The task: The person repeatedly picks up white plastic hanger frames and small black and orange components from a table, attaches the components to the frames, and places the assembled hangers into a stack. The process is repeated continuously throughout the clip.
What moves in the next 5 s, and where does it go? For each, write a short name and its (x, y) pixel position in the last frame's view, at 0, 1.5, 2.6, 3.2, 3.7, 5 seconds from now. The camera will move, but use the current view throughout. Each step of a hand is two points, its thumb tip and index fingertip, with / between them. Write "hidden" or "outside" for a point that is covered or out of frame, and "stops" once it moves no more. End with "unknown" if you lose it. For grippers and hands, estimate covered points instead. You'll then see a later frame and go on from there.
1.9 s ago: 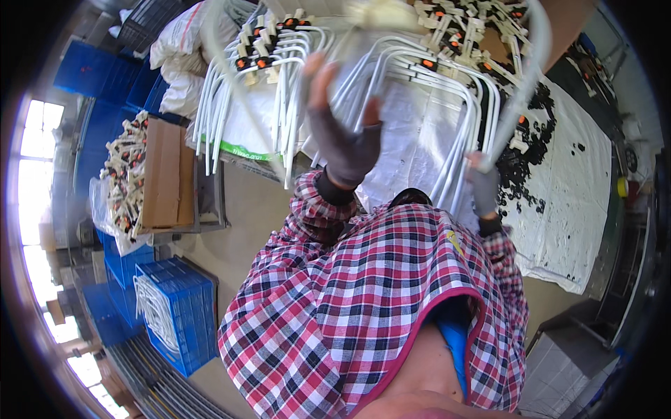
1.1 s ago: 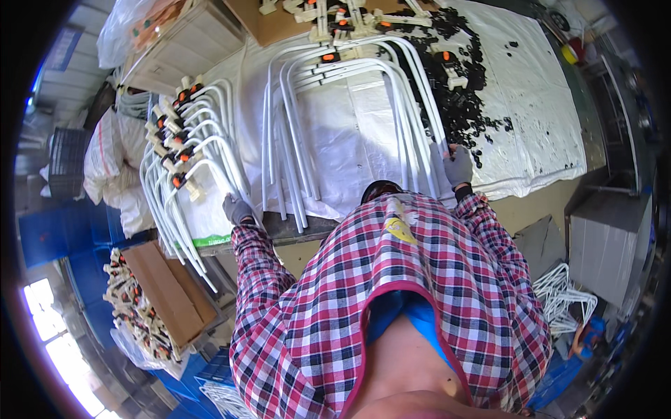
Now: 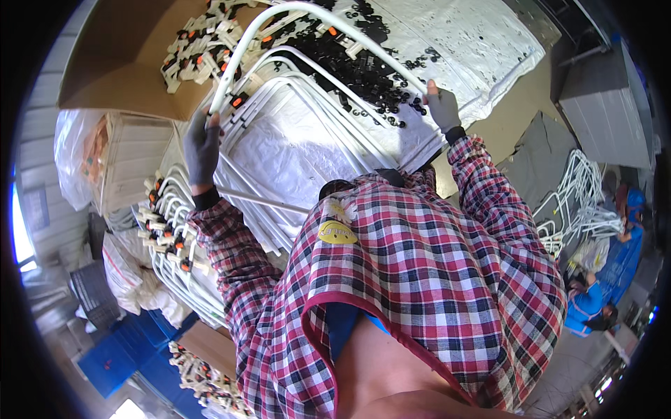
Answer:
white U-shaped tube frame: (216, 107) (226, 118) (230, 131) (199, 169) (195, 161) (282, 93)
cream clamp with black and orange hub: (338, 35) hidden (369, 26) (400, 59) (403, 73) (293, 96)
left hand: (216, 114)/(216, 108) (240, 132)/(222, 116) (232, 133)/(234, 129) (201, 172)/(207, 172) (200, 165)/(198, 157) (293, 110)/(293, 92)
right hand: (427, 80)/(425, 101) (321, 32)/(331, 21) (373, 42)/(381, 36) (404, 77)/(402, 72) (397, 92)/(394, 85) (317, 98)/(260, 60)

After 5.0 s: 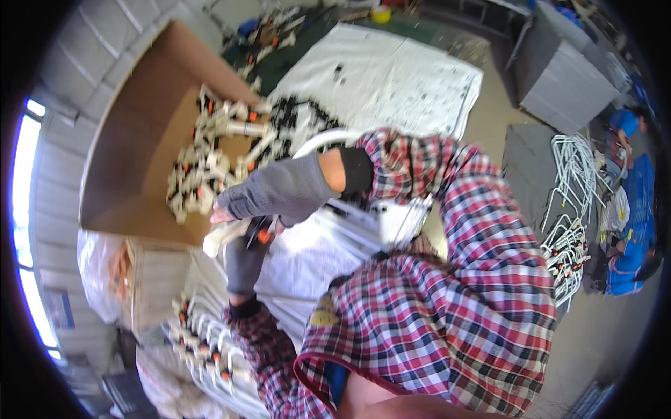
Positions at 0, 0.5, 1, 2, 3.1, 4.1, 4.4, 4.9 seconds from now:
white U-shaped tube frame: (257, 225) (214, 272) (213, 290) (209, 289) (210, 290) (284, 230) (312, 203) (296, 212)
cream clamp with black and orange hub: (258, 233) (212, 282) (213, 301) (210, 301) (208, 301) (278, 230) (304, 201) (288, 216)
small black plastic sleeve: hidden hidden hidden (368, 169) (375, 174) (302, 206) (321, 192) (306, 204)
left hand: (268, 238)/(263, 223) (223, 281)/(216, 280) (222, 299)/(217, 299) (218, 297)/(219, 304) (218, 296)/(212, 290) (293, 259)/(285, 203) (320, 226)/(309, 184) (302, 241)/(289, 192)
right hand: (272, 232)/(224, 216) (364, 170)/(361, 170) (369, 172)/(369, 160) (369, 155)/(366, 159) (367, 185)/(368, 184) (312, 202)/(308, 185) (347, 182)/(345, 160) (399, 170)/(396, 163)

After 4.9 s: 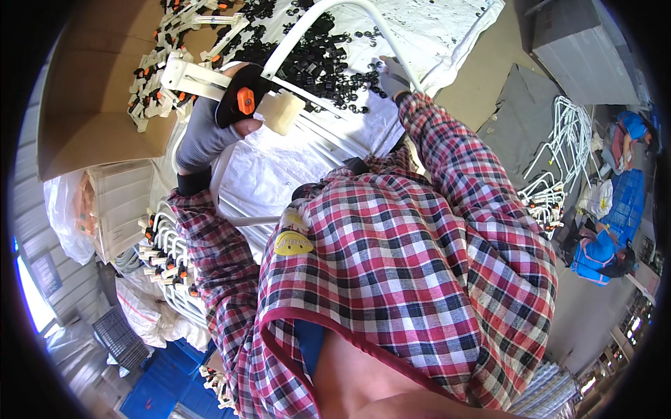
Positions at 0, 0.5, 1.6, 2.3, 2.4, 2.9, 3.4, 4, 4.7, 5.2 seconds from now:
white U-shaped tube frame: (252, 92) (221, 108) (219, 108) (224, 95) (229, 91) (141, 293) (183, 288) (177, 283) (181, 277) (181, 277)
cream clamp with black and orange hub: (241, 96) (212, 107) (214, 105) (223, 88) (227, 83) (143, 293) (181, 286) (178, 286) (182, 278) (182, 278)
white U-shaped tube frame: hidden hidden hidden hidden hidden (155, 213) (155, 213) (161, 140) (152, 130) (163, 175)
small black plastic sleeve: (264, 82) (239, 88) (242, 80) hidden hidden hidden hidden hidden hidden hidden
left hand: (254, 126)/(247, 70) (211, 123)/(233, 76) (229, 110)/(238, 86) (233, 163)/(219, 143) (238, 177)/(223, 166) (215, 217)/(190, 227) (235, 258)/(227, 262) (229, 267)/(213, 276) (174, 130)/(165, 121) (169, 180)/(171, 178)
right hand: (385, 69)/(383, 61) (358, 75)/(361, 69) (249, 89)/(248, 62) (330, 48)/(333, 32) (362, 72)/(373, 60) (285, 201)/(273, 199) (308, 148)/(309, 145) (327, 96)/(330, 82) (367, 53)/(370, 58) (360, 56)/(362, 52)

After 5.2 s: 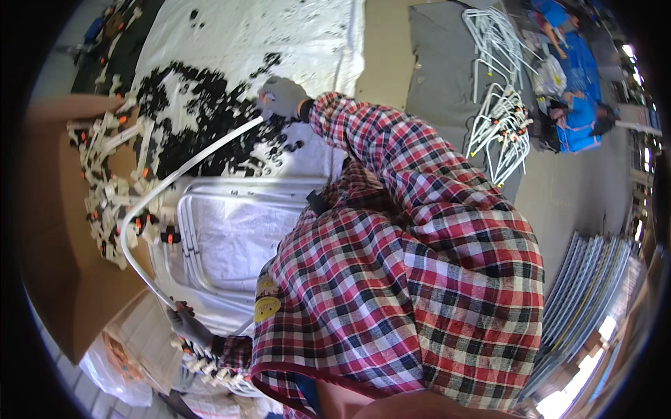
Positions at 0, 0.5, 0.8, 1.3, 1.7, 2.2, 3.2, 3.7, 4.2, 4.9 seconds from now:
white U-shaped tube frame: (168, 302) (216, 346) (181, 319) (178, 331) (180, 332) (158, 298) (201, 328) (182, 303) (176, 305) (176, 308)
cream clamp with black and orange hub: hidden hidden hidden hidden hidden hidden (124, 159) (283, 89) (257, 98) (259, 97)
small black plastic sleeve: hidden (251, 93) (257, 110) (251, 109) (257, 112) (194, 139) hidden hidden hidden hidden
left hand: (176, 303)/(176, 301) (218, 343)/(216, 340) (187, 320)/(185, 315) (190, 321)/(185, 318) (200, 312)/(193, 312) (191, 279)/(168, 280) (216, 316)/(211, 311) (185, 302)/(187, 298) (179, 304)/(181, 301) (179, 310)/(170, 304)
right hand: (263, 101)/(263, 97) (255, 94)/(249, 93) (263, 110)/(250, 114) (251, 120)/(250, 128) (258, 130)/(269, 129) (197, 161)/(208, 137) (134, 170)/(139, 161) (296, 79)/(304, 83) (274, 97)/(269, 101) (263, 108)/(254, 105)

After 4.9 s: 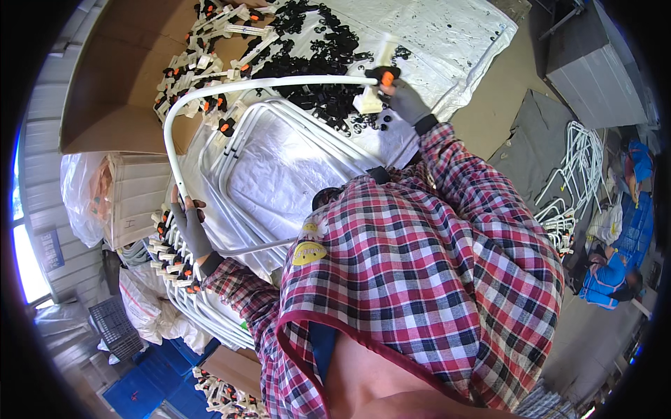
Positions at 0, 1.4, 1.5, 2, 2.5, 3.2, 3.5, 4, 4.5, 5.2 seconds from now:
white U-shaped tube frame: (183, 195) (190, 173) (186, 189) (186, 192) (180, 200) (177, 198) (210, 134) (274, 96) (271, 97) (267, 94)
cream clamp with black and orange hub: (383, 76) (186, 186) (183, 203) (184, 205) (177, 211) (175, 206) (198, 142) (262, 98) (263, 95) (257, 93)
small black plastic sleeve: hidden hidden (371, 55) (380, 86) (383, 82) (376, 87) (281, 23) (284, 85) (283, 86) (277, 82)
left hand: (187, 197)/(181, 187) (198, 185)/(196, 177) (195, 202)/(190, 195) (194, 204)/(190, 199) (186, 210)/(189, 207) (187, 204)/(184, 193) (215, 144)/(213, 124) (276, 119)/(271, 72) (263, 122)/(275, 79) (260, 113)/(271, 80)
right hand: (380, 88)/(373, 80) (374, 47)/(376, 39) (369, 63)/(371, 49) (378, 96)/(373, 84) (382, 96)/(376, 87) (371, 104)/(367, 91) (276, 52)/(276, 38) (294, 76)/(297, 60) (387, 105)/(388, 102) (300, 77)/(287, 66)

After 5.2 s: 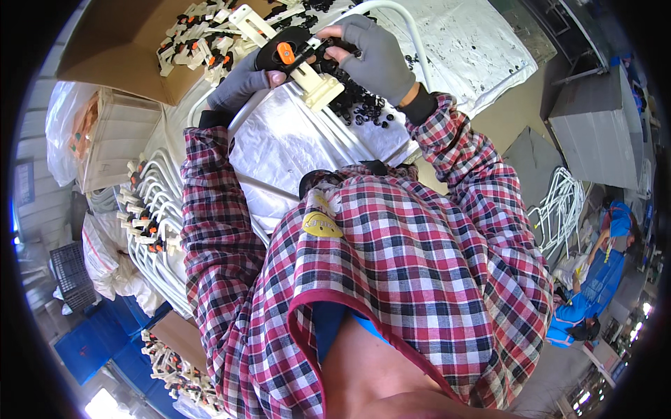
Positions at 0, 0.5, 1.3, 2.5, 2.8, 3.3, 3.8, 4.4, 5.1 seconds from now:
white U-shaped tube frame with clamp: hidden hidden hidden hidden (158, 271) (139, 287) (138, 279) hidden hidden
white U-shaped tube frame: (294, 58) (290, 64) (295, 56) (153, 285) (136, 267) (136, 267) (136, 267) (136, 267) hidden
cream clamp with black and orange hub: (285, 53) (287, 55) (291, 48) (151, 285) (135, 268) (135, 268) (135, 268) (135, 268) hidden
white U-shaped tube frame: hidden hidden hidden (261, 65) (261, 65) (261, 65) (246, 76) (128, 107) (127, 204)
left hand: (282, 75)/(299, 46) (277, 70)/(299, 43) (261, 109)/(258, 77) (228, 255)/(216, 256) (169, 273)/(171, 281) (139, 275)/(138, 279) (145, 258)/(136, 269) (145, 74)/(98, 62) (140, 204)/(144, 204)
right hand: (333, 51)/(324, 36) (319, 58)/(307, 41) (390, 42)/(393, 26) (329, 173)/(325, 163) (355, 152)/(353, 144) (382, 108)/(387, 95) (362, 113)/(368, 122) (439, 84)/(422, 113) (376, 65)/(383, 64)

